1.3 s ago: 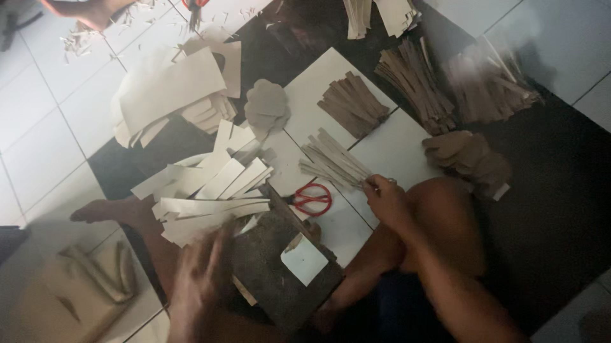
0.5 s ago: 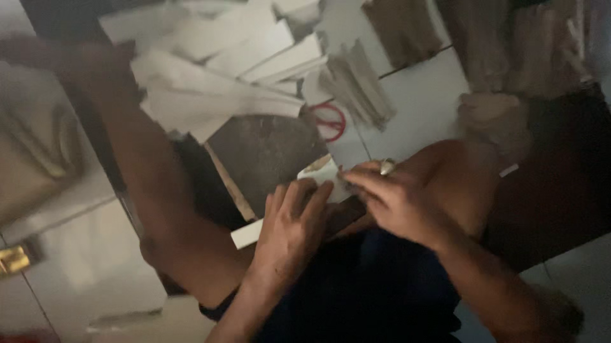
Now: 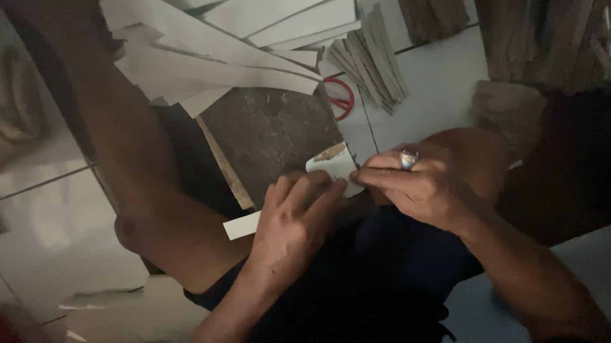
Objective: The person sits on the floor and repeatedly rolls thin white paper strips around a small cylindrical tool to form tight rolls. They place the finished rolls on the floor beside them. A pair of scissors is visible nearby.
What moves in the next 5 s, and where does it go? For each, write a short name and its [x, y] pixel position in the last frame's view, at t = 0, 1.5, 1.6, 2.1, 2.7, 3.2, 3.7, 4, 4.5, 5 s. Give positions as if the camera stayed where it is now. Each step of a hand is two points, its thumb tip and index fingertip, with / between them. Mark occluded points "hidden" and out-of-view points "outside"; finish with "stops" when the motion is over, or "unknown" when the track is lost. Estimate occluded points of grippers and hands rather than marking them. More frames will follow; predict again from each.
white paper strip: [252, 224] [363, 179] [363, 176] [365, 169] [362, 168] [358, 170] [373, 171] [429, 182] [330, 230] [230, 249]
left hand: [334, 210]/[343, 182] [350, 198]/[352, 180] [354, 197]/[352, 179] [353, 195]/[353, 181] [353, 200]/[354, 183] [353, 202]/[356, 190] [357, 222]/[364, 199] [363, 237]/[363, 216] [312, 276]/[309, 222] [313, 236]/[314, 214]
right hand: [371, 177]/[358, 173] [366, 150]/[360, 161] [365, 147]/[361, 158] [366, 130]/[362, 142] [361, 123]/[360, 134] [360, 126]/[359, 138] [398, 129]/[393, 134] [524, 159]/[511, 167] [346, 309]/[343, 292] [341, 220]/[333, 205]

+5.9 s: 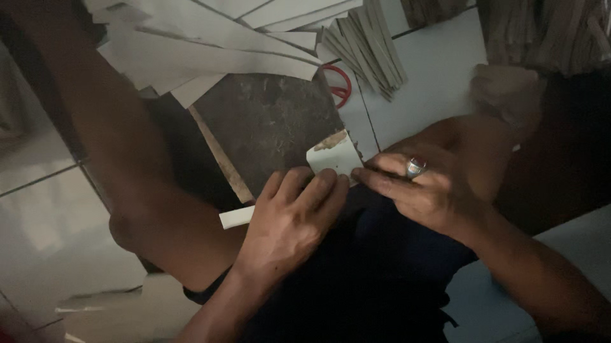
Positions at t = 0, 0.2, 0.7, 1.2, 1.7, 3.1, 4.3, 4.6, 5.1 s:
white paper strip: [246, 215] [252, 232] [358, 172] [359, 172] [361, 170] [362, 165] [356, 163] [357, 164] [433, 84]
left hand: [327, 202]/[341, 179] [331, 200]/[345, 175] [340, 193]/[352, 166] [340, 196]/[352, 170] [341, 197]/[353, 172] [354, 197]/[359, 177] [367, 201]/[369, 182] [370, 206]/[371, 186] [356, 217]/[368, 191]
right hand: [372, 173]/[361, 170] [385, 158]/[375, 148] [361, 150]/[359, 159] [360, 148]/[360, 162] [360, 141]/[357, 152] [356, 125]/[354, 139] [344, 115]/[342, 128] [349, 112]/[347, 125] [499, 84]/[491, 79]

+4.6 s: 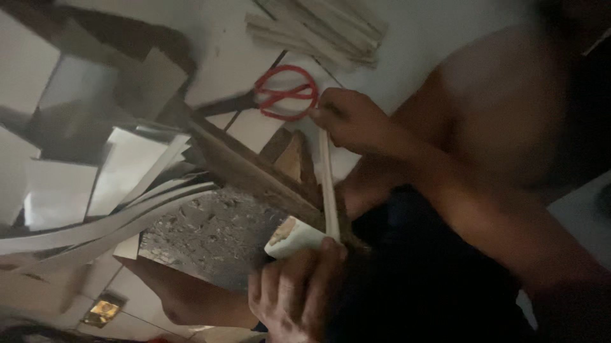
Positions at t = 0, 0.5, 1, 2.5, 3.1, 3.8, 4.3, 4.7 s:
white paper strip: [328, 189] [380, 61] [312, 58] hidden hidden hidden hidden hidden
white paper strip: [115, 225] [115, 225] [115, 225] outside outside outside outside [269, 293]
left hand: [340, 256]/[329, 243] [324, 276]/[320, 259] [230, 308]/[203, 307] [262, 316]/[244, 299] [261, 312]/[246, 294] [263, 308]/[260, 293] [278, 302]/[273, 285] [284, 295]/[277, 281]
right hand: [311, 111]/[320, 121] [490, 17]/[481, 3] [377, 76]/[380, 62] [292, 275]/[267, 273] [300, 267]/[277, 262] [295, 264]/[292, 261] [296, 242]/[296, 233] [280, 243]/[290, 240]

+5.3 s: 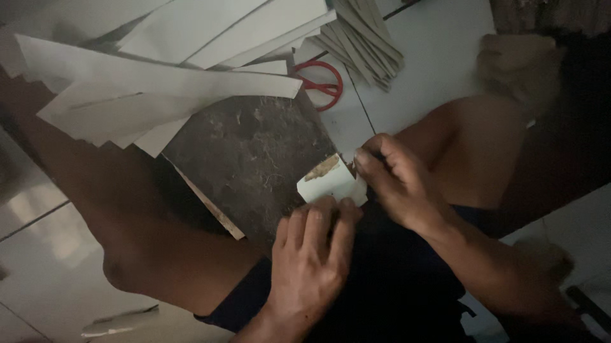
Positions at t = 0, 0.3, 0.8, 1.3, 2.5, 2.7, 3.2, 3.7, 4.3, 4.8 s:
white paper strip: [360, 191] [361, 188] [363, 178] [363, 173] [393, 118] [398, 116] [356, 167] [317, 237] [260, 268] [256, 273]
left hand: [352, 218]/[345, 200] [355, 220]/[345, 204] [355, 220]/[347, 204] [356, 225]/[348, 206] [359, 234]/[346, 229] [354, 237]/[341, 234] [365, 273]/[352, 244] [317, 252]/[309, 221] [333, 258]/[343, 238] [337, 262]/[341, 238]
right hand: [360, 159]/[357, 167] [364, 150]/[362, 159] [361, 125]/[360, 135] [360, 113]/[359, 123] [469, 92]/[451, 108] [471, 104]/[454, 117] [432, 176]/[417, 176] [375, 211]/[376, 201] [376, 236]/[367, 218] [382, 238]/[366, 224]

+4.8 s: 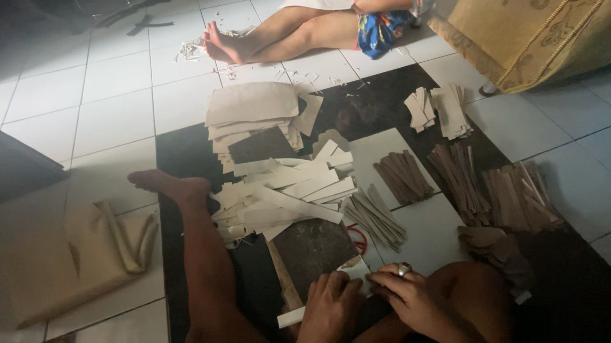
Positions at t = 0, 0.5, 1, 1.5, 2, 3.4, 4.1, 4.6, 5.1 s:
white paper strip: [298, 315] [296, 319] [295, 311] [297, 295] [297, 296] [365, 271] stops
left hand: [357, 300]/[358, 281] [358, 299]/[356, 283] [356, 296]/[357, 277] [354, 278]/[354, 263] [353, 281]/[357, 267] [354, 285]/[358, 268] stops
right hand: [386, 290]/[373, 273] [385, 292]/[372, 275] [387, 288]/[372, 272] [380, 274]/[366, 258] [376, 268]/[368, 263] [365, 255]/[365, 266] [364, 254]/[362, 267] [361, 249]/[361, 262] [359, 248]/[360, 261]

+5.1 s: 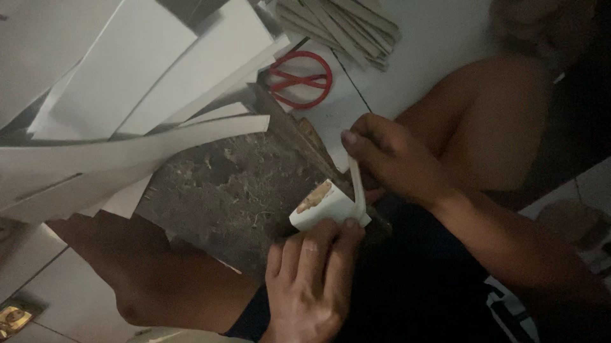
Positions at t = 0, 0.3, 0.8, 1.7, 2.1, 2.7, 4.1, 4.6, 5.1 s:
white paper strip: [358, 191] [357, 186] [355, 182] [352, 184] [346, 181] [484, 233] [366, 37] hidden hidden
white paper strip: [119, 152] [119, 152] [119, 152] [119, 152] [119, 152] [119, 152] [190, 158] [285, 288] [217, 302]
left hand: [348, 244]/[349, 222] [347, 242]/[349, 221] [355, 241]/[350, 222] [360, 246]/[356, 223] [354, 244]/[356, 231] [362, 268]/[347, 241] [181, 203]/[154, 169] [252, 311]/[259, 279] [301, 277]/[296, 247]
right hand: [346, 138]/[350, 150] [344, 133]/[346, 147] [336, 125]/[342, 136] [330, 117]/[334, 128] [331, 110]/[336, 121] outside [418, 77]/[421, 63] [423, 112]/[418, 100] [344, 216]/[320, 207]

